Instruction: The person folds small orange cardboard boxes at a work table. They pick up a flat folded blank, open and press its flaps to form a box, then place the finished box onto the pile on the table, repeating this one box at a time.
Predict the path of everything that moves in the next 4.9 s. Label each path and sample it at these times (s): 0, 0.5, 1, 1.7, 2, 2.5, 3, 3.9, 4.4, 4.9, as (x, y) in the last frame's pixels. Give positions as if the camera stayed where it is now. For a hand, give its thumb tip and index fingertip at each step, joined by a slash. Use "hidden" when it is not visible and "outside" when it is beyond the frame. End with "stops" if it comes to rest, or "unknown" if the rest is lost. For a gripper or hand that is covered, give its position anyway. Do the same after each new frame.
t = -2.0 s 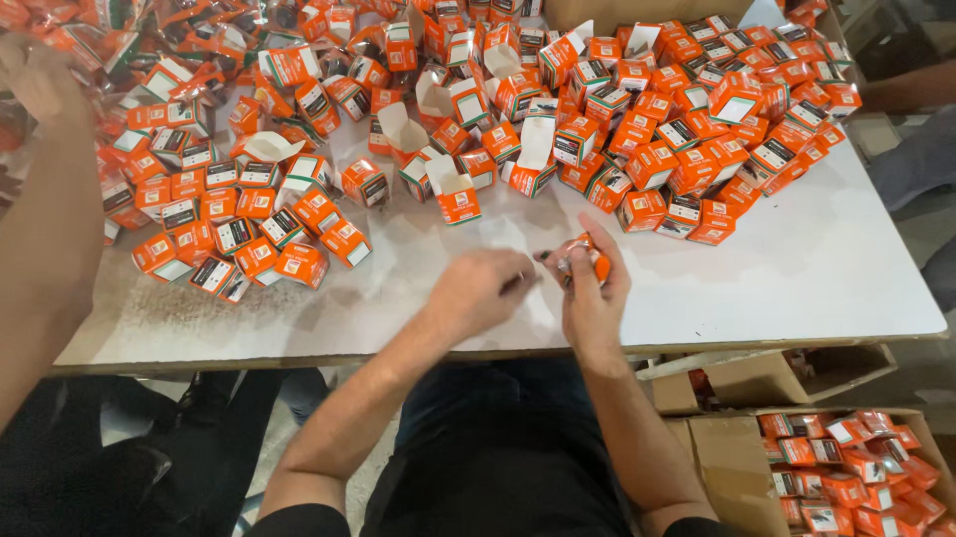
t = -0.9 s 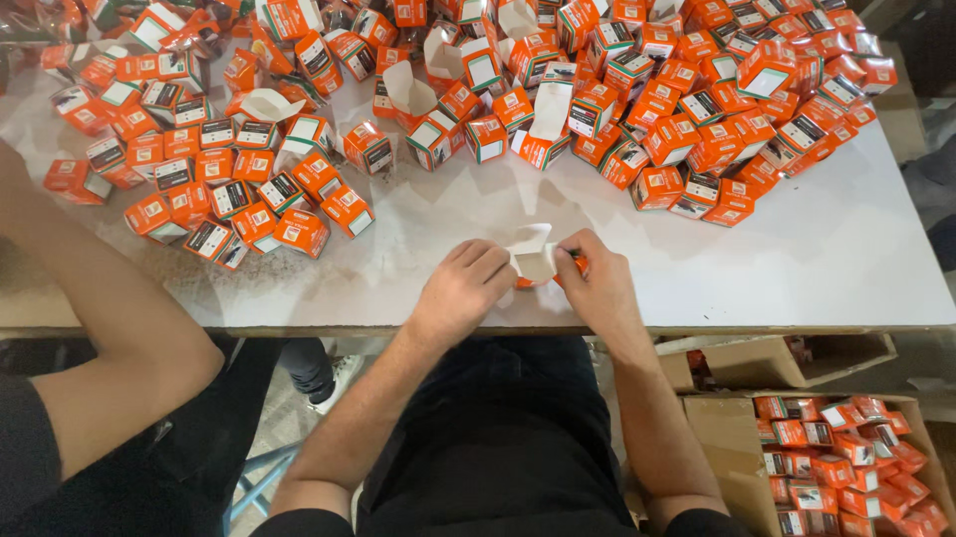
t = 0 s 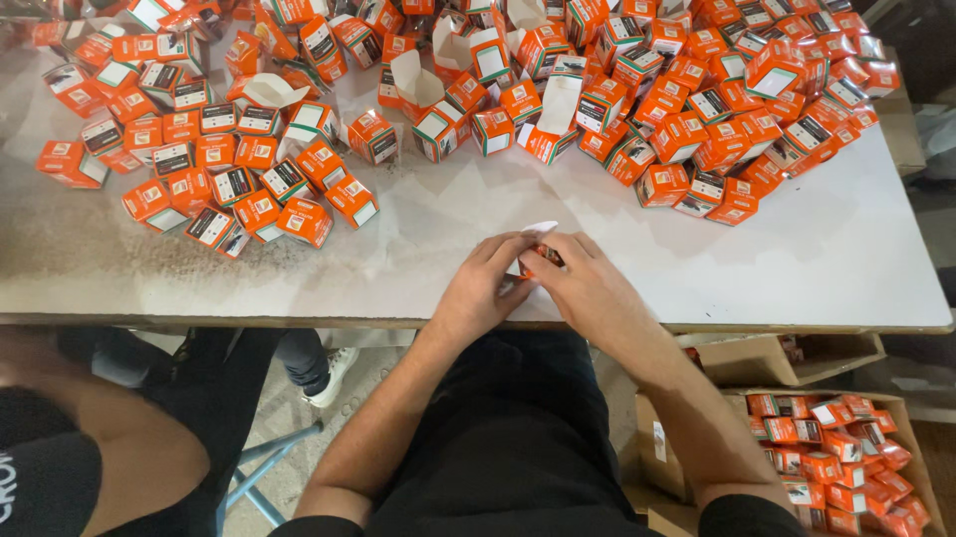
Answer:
small orange cardboard box: (526, 260) (531, 264) (540, 260) (536, 268) (536, 269) (576, 220) (629, 161) stops
small orange cardboard box: (547, 137) (547, 137) (547, 137) (547, 137) (547, 137) (547, 137) (547, 137) (554, 138) (542, 206) (532, 247)
small part in orange plastic packet: hidden hidden hidden hidden hidden hidden hidden (542, 274) (600, 253) (571, 244)
left hand: (534, 285)/(536, 234) (534, 287)/(532, 242) (533, 289)/(538, 260) (531, 291)/(519, 263) (535, 294)/(530, 267) (391, 105)/(379, 85) (329, 45)/(324, 47) (537, 156)/(539, 134) (541, 240)/(576, 200) (514, 272)/(532, 268)
right hand: (548, 281)/(531, 255) (535, 262)/(538, 243) (537, 284)/(552, 240) (545, 288)/(539, 261) (540, 282)/(542, 264) (576, 241)/(588, 221) (615, 196)/(622, 180) (540, 280)/(538, 268) (595, 236)/(591, 219) (545, 234)/(555, 217)

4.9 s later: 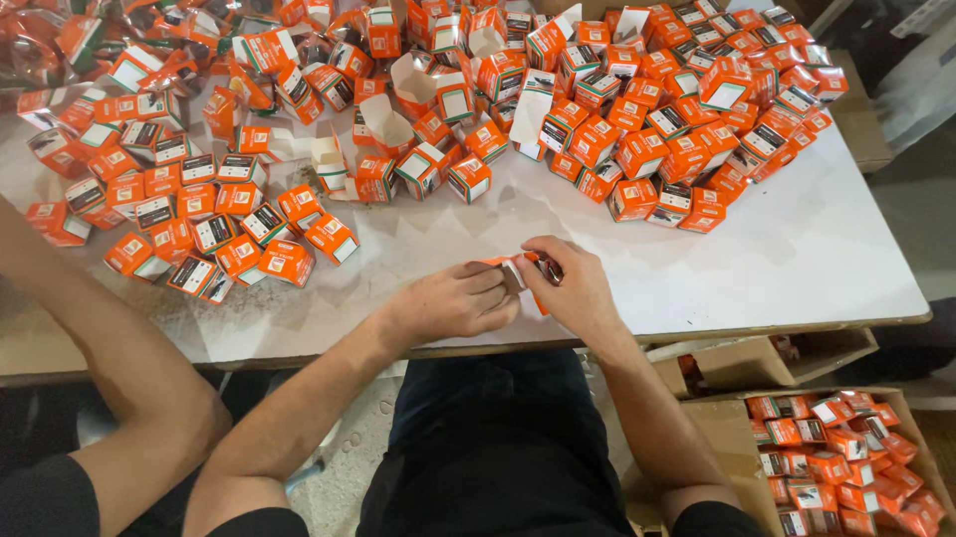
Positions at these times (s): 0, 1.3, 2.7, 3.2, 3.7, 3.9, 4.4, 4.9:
small part in orange plastic packet: (547, 270) (511, 273) (499, 290) (498, 285) (499, 272) (495, 277) hidden hidden
left hand: (492, 304)/(509, 299) (511, 306)/(499, 244) (507, 309)/(495, 278) (501, 311)/(494, 277) (498, 308)/(497, 277) (494, 303)/(480, 269) (500, 305)/(487, 290) (502, 315)/(479, 292)
right hand: (521, 263)/(529, 245) (503, 297)/(518, 268) (513, 300)/(510, 278) (509, 283)/(526, 280) (507, 297)/(508, 279) (506, 293)/(505, 277) (505, 299)/(505, 274) (505, 308)/(534, 258)

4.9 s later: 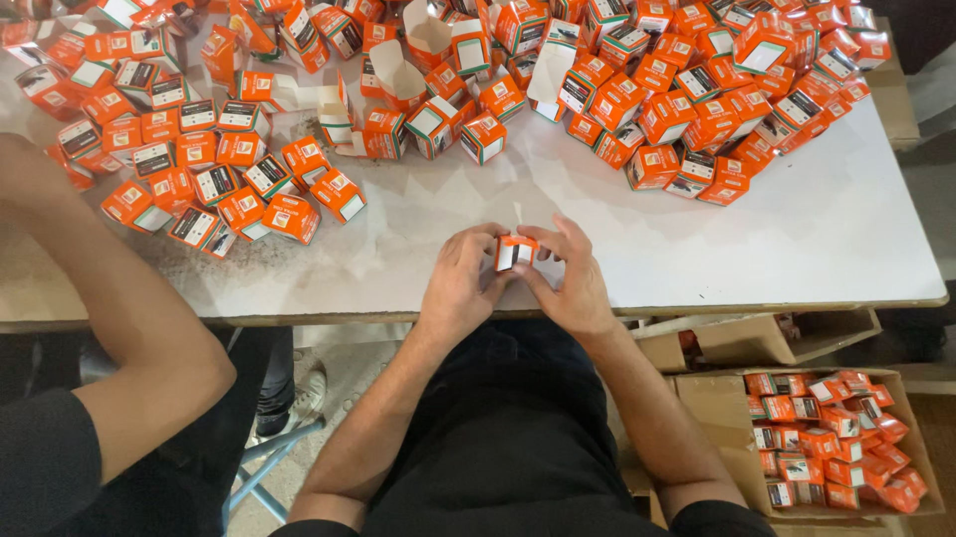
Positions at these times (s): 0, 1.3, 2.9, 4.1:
small orange cardboard box: (515, 252) (561, 199) (593, 153) (593, 153)
small orange cardboard box: (481, 137) (481, 137) (481, 137) (513, 233)
small part in orange plastic packet: hidden hidden outside (566, 272)
left hand: (516, 275)/(494, 251) (469, 208)/(474, 170) (441, 29)/(430, 19) (515, 271)/(495, 220)
right hand: (520, 268)/(551, 218) (568, 227)/(564, 199) (559, 240)/(584, 191) (551, 254)/(558, 237)

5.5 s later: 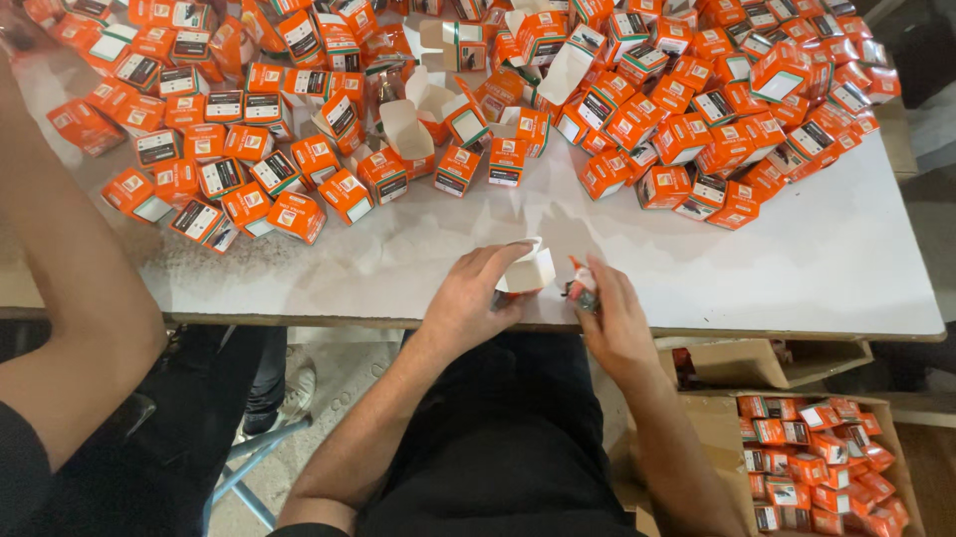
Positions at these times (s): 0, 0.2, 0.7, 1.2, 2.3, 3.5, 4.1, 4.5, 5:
small orange cardboard box: (521, 274) (523, 273) (523, 269) (528, 270) (522, 264) (527, 276) (636, 198) stops
small part in orange plastic packet: (581, 286) (578, 287) (525, 275) (528, 271) hidden hidden hidden hidden hidden
small part in orange plastic packet: hidden hidden hidden hidden hidden hidden (502, 42) (613, 248) (600, 288)
left hand: (520, 302)/(527, 245) (516, 305)/(527, 242) (518, 304)/(524, 252) (521, 301)/(521, 260) (517, 295)/(516, 272) (510, 302)/(516, 284) (507, 81)/(514, 28) (591, 237)/(587, 218) (571, 309)/(584, 297)
right hand: (568, 306)/(597, 262) (566, 301)/(596, 264) (544, 291)/(539, 265) (541, 286)/(545, 259) (529, 294)/(532, 265) (543, 306)/(536, 277) (592, 264)/(597, 244) (600, 270)/(645, 213) (590, 283)/(605, 259)

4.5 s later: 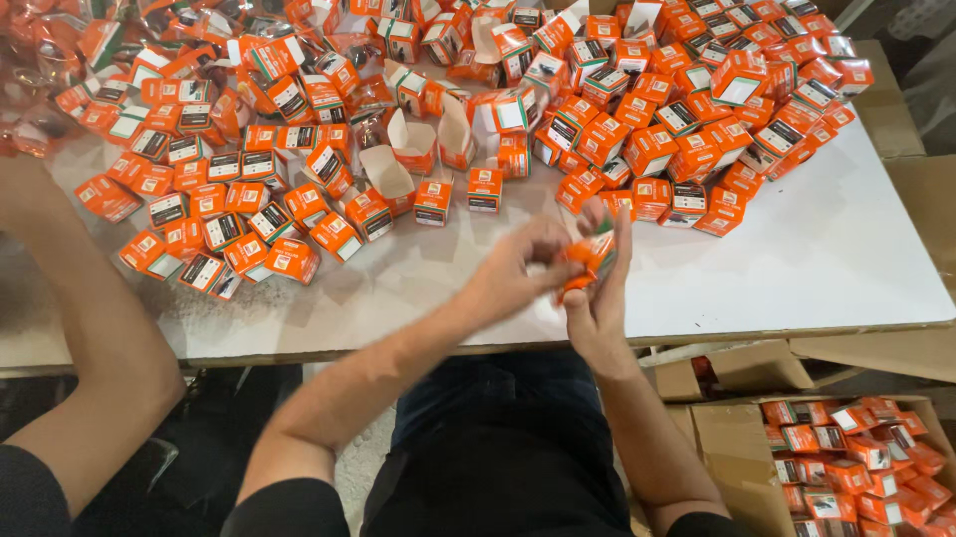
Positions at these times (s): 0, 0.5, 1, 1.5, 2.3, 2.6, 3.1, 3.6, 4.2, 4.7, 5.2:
small orange cardboard box: (512, 154) (512, 154) (512, 154) (513, 158) (500, 279) (505, 285) (502, 285) (501, 289) (506, 287) (509, 286) (516, 284)
small orange cardboard box: (484, 189) (484, 189) (491, 189) (521, 163) stops
small part in orange plastic packet: (587, 261) (578, 301) (592, 288) (582, 291) (548, 288) (552, 285) (553, 286) (522, 293) (512, 294) (511, 289) (517, 286)
left hand: (568, 252)/(562, 235) (554, 324)/(565, 312) (486, 208)/(485, 179) (509, 179)/(498, 145) (490, 315)/(501, 296) (490, 330)/(496, 310) (515, 308)/(499, 274) (513, 310)/(502, 257) (513, 309)/(506, 273) (514, 316)/(499, 273) (510, 314)/(509, 289)
right hand: (572, 284)/(611, 224) (567, 297)/(578, 272) (579, 274)/(588, 257) (568, 273)/(561, 260) (517, 286)/(529, 248) (527, 273)/(535, 246) (531, 284)/(541, 269) (523, 305)/(531, 280) (529, 294)/(520, 272) (523, 308)/(517, 279) (532, 301)/(539, 266)

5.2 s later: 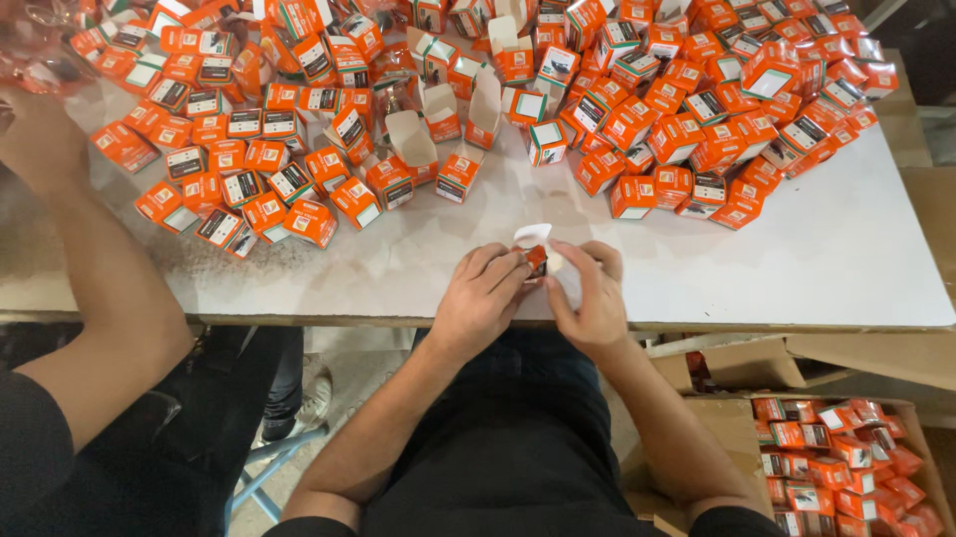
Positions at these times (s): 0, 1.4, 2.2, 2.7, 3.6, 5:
small orange cardboard box: (535, 260) (529, 268) (600, 201) stops
small orange cardboard box: (456, 176) (456, 176) (456, 176) (456, 176) (524, 248) (530, 268)
small part in orange plastic packet: hidden hidden (437, 44) (568, 258) (568, 291) (573, 273)
left hand: (526, 289)/(530, 263) (515, 296)/(520, 278) (436, 67)/(429, 49) (554, 292)/(539, 261) (515, 276)/(512, 233) (524, 295)/(514, 260)
right hand: (549, 278)/(560, 243) (547, 293)/(541, 271) (593, 260)/(609, 230) (568, 274)/(563, 224) (561, 270)/(548, 245) (552, 263)/(561, 239)

